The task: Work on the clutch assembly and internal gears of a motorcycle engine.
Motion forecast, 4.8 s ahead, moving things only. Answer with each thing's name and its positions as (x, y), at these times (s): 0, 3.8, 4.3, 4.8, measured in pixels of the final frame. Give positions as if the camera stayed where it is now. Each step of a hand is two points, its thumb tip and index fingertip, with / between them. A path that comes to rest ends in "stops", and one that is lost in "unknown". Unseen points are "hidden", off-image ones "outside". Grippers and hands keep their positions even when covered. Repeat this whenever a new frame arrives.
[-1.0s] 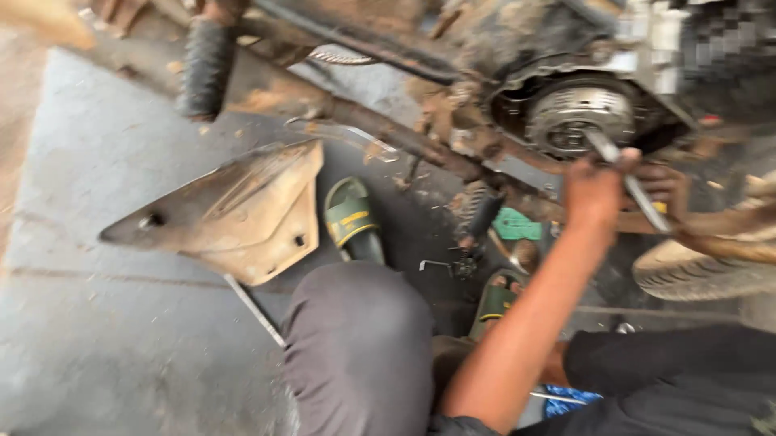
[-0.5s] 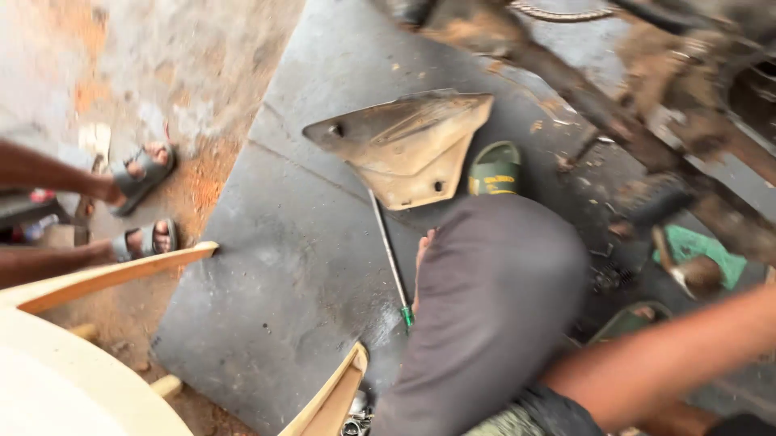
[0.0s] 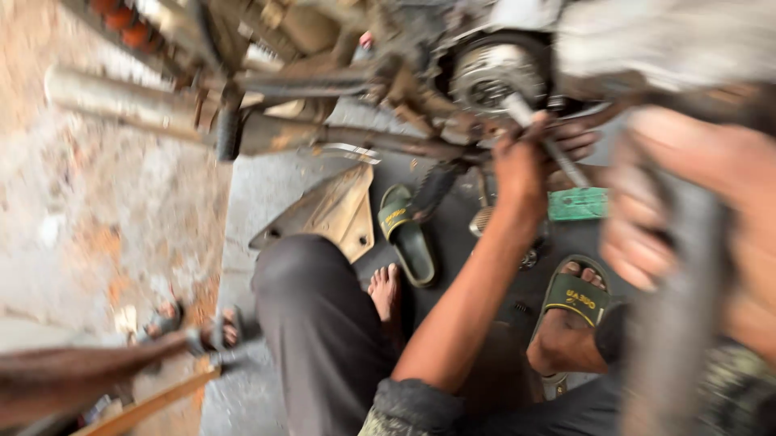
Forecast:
steel chisel: (548, 143) hidden hidden (404, 103)
short sledgehammer with dark handle: (685, 206) hidden hidden outside

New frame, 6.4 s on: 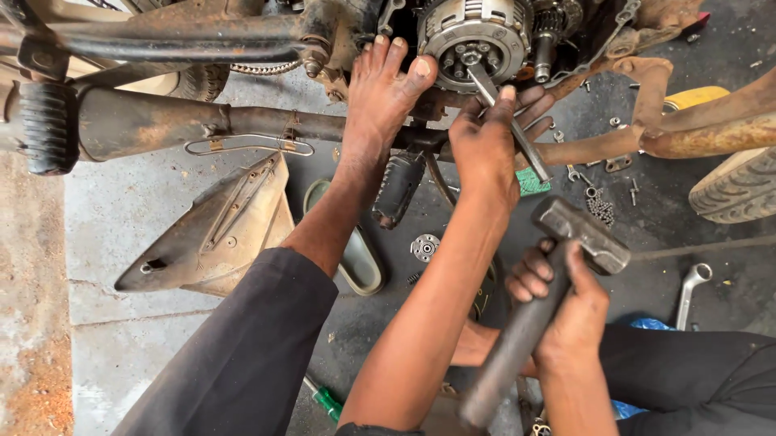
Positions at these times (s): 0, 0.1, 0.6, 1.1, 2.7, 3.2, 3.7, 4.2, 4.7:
steel chisel: (509, 122) (509, 124) (507, 122) (504, 120) (536, 88) (549, 63) (552, 69) (538, 84) (521, 92)
short sledgehammer with dark handle: (546, 291) (540, 287) (530, 238) (547, 274) (607, 265) (708, 221) (633, 213) (588, 244) (548, 246)
left hand: (430, 71)/(401, 40) (427, 74)/(399, 44) (515, 114)/(521, 105) (506, 111)/(509, 114) (419, 63)/(392, 30) (424, 68)/(401, 31) (427, 65)/(401, 29) (426, 60)/(407, 23) (479, 70)/(483, 56)
right hand: (578, 244)/(550, 251) (597, 233)/(552, 242) (545, 178)/(539, 187) (612, 241)/(564, 238) (653, 240)/(598, 238) (741, 187)/(709, 218) (645, 153)/(620, 190) (604, 205)/(580, 209) (570, 220)/(550, 219)

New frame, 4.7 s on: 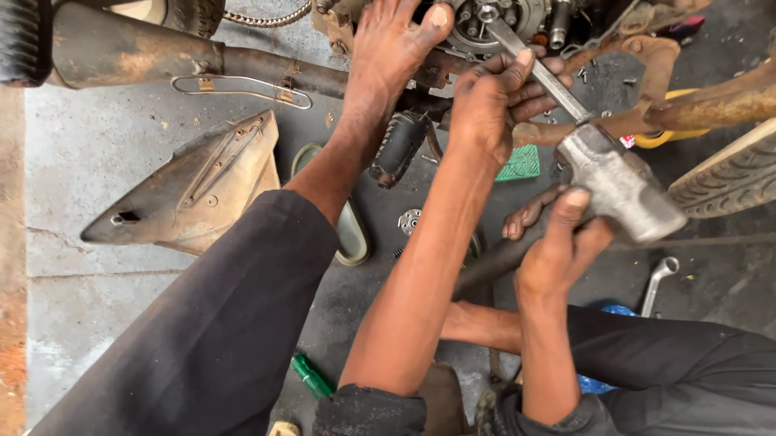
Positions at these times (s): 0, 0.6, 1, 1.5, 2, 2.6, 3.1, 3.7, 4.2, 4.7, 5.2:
steel chisel: (538, 70) (541, 65) (540, 62) (534, 69) (523, 65) (507, 74) (537, 70) (551, 9) (536, 16) (537, 7) (550, 44)
short sledgehammer with dark handle: (560, 226) (566, 214) (601, 225) (567, 222) (557, 209) (531, 212) (566, 246) outside (761, 84) (680, 114) (629, 206)
left hand: (500, 42)/(503, 29) (540, 46)/(546, 54) (538, 45)/(545, 52) (536, 49)/(540, 55) (527, 49)/(520, 56) (514, 52)/(511, 58) (427, 39)/(422, 5) (424, 21)/outside (415, 29)/(434, 2) (419, 27)/outside (425, 18)/outside
right hand: (588, 200)/(562, 200) (607, 199)/(563, 193) (663, 215)/(604, 205) (623, 216)/(566, 196) (610, 191)/(557, 184) (580, 184)/(532, 185) (617, 211)/(560, 211) outside (716, 52)/(709, 79) (634, 92)/(650, 99) (620, 153)/(628, 147)

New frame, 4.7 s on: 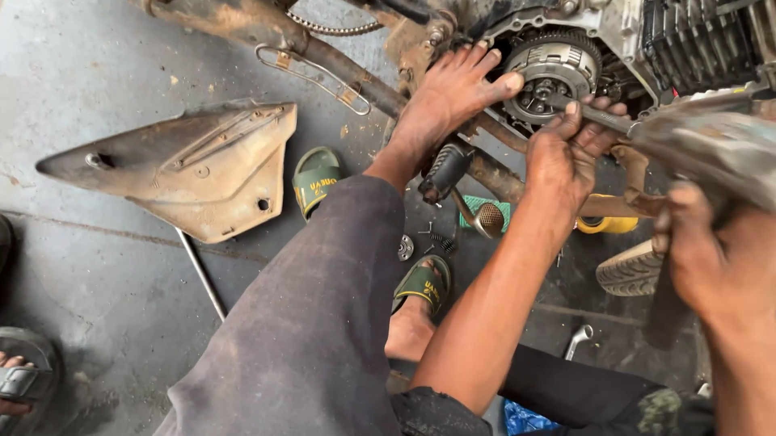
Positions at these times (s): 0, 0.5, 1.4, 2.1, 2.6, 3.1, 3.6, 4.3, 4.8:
steel chisel: (594, 115) (594, 144) (591, 129) (579, 138) (570, 147) (568, 149) (556, 143) (561, 152) (553, 155)
short sledgehammer with dark handle: (703, 218) (670, 272) (662, 263) (622, 262) (612, 266) (607, 270) (594, 252) (596, 277) (607, 271)
left hand: (498, 94)/(518, 78) (506, 89)/(518, 65) (505, 87)/(496, 49) (497, 94)/(497, 60) (497, 96)/(501, 69) (501, 94)/(493, 58) (505, 89)/(488, 53) stops
right hand: (678, 195)/(680, 203) (679, 232)/(671, 231) (686, 233)/(657, 231) (649, 238)/(613, 244) (644, 242)/(608, 248) (631, 253)/(587, 255) (615, 227)/(576, 237) (630, 260)/(581, 259) (641, 268)/(586, 256)

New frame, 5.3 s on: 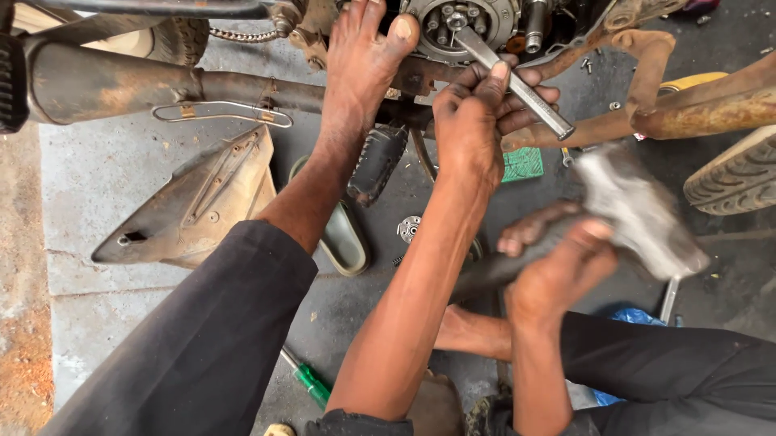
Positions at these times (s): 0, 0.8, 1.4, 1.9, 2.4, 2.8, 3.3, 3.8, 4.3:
steel chisel: (514, 82) (492, 82) (498, 83) (491, 78) (495, 91) (492, 90) (488, 78) (485, 83) (475, 80)
short sledgehammer with dark handle: (570, 242) (556, 229) (556, 236) (542, 227) (533, 236) (549, 243) (521, 219) (485, 222) (483, 218)
left hand: (410, 27)/outside (486, 61)/(500, 65) (490, 64)/(497, 68) (488, 65)/(495, 69) (493, 75)/(498, 81) (492, 72)/(497, 77) (489, 66)/(492, 71) (485, 67)/(483, 67) (381, 32)/outside
right hand: (589, 214)/(547, 209) (598, 212)/(552, 206) (604, 224)/(547, 205) (588, 222)/(535, 206) (578, 228)/(526, 215) (610, 233)/(553, 213) (567, 205)/(517, 200) (526, 197)/(491, 195) (528, 199)/(480, 202)

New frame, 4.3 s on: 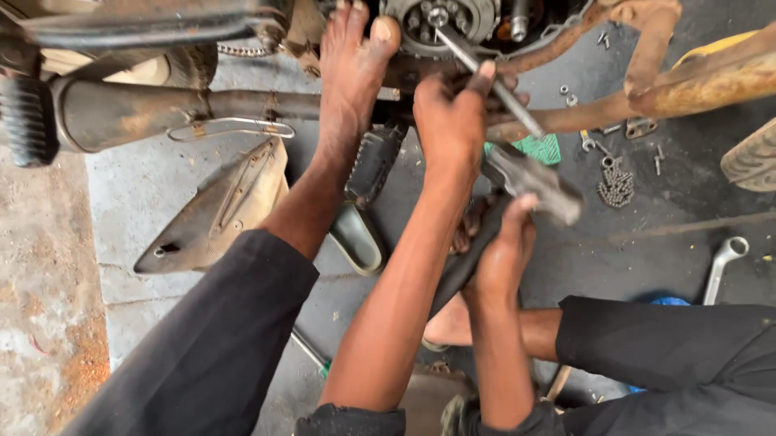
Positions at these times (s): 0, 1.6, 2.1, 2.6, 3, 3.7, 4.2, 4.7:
steel chisel: (490, 80) (525, 50) (488, 3) (470, 3) (486, 4) (489, 38) (456, 42) (473, 34)
short sledgehammer with dark handle: (497, 224) (523, 253) outside outside (754, 46) (682, 150) (643, 171) (645, 173)
left hand: (391, 40)/(360, 5) (387, 58)/(398, 34) (454, 16)/(475, 1) (449, 14)/(465, 5) (454, 19)/outside (457, 34)/(479, 16) (428, 37)/(449, 23) (441, 30)/(463, 16)
right hand: (543, 204)/(495, 207) (565, 225)/(527, 218) outside unknown

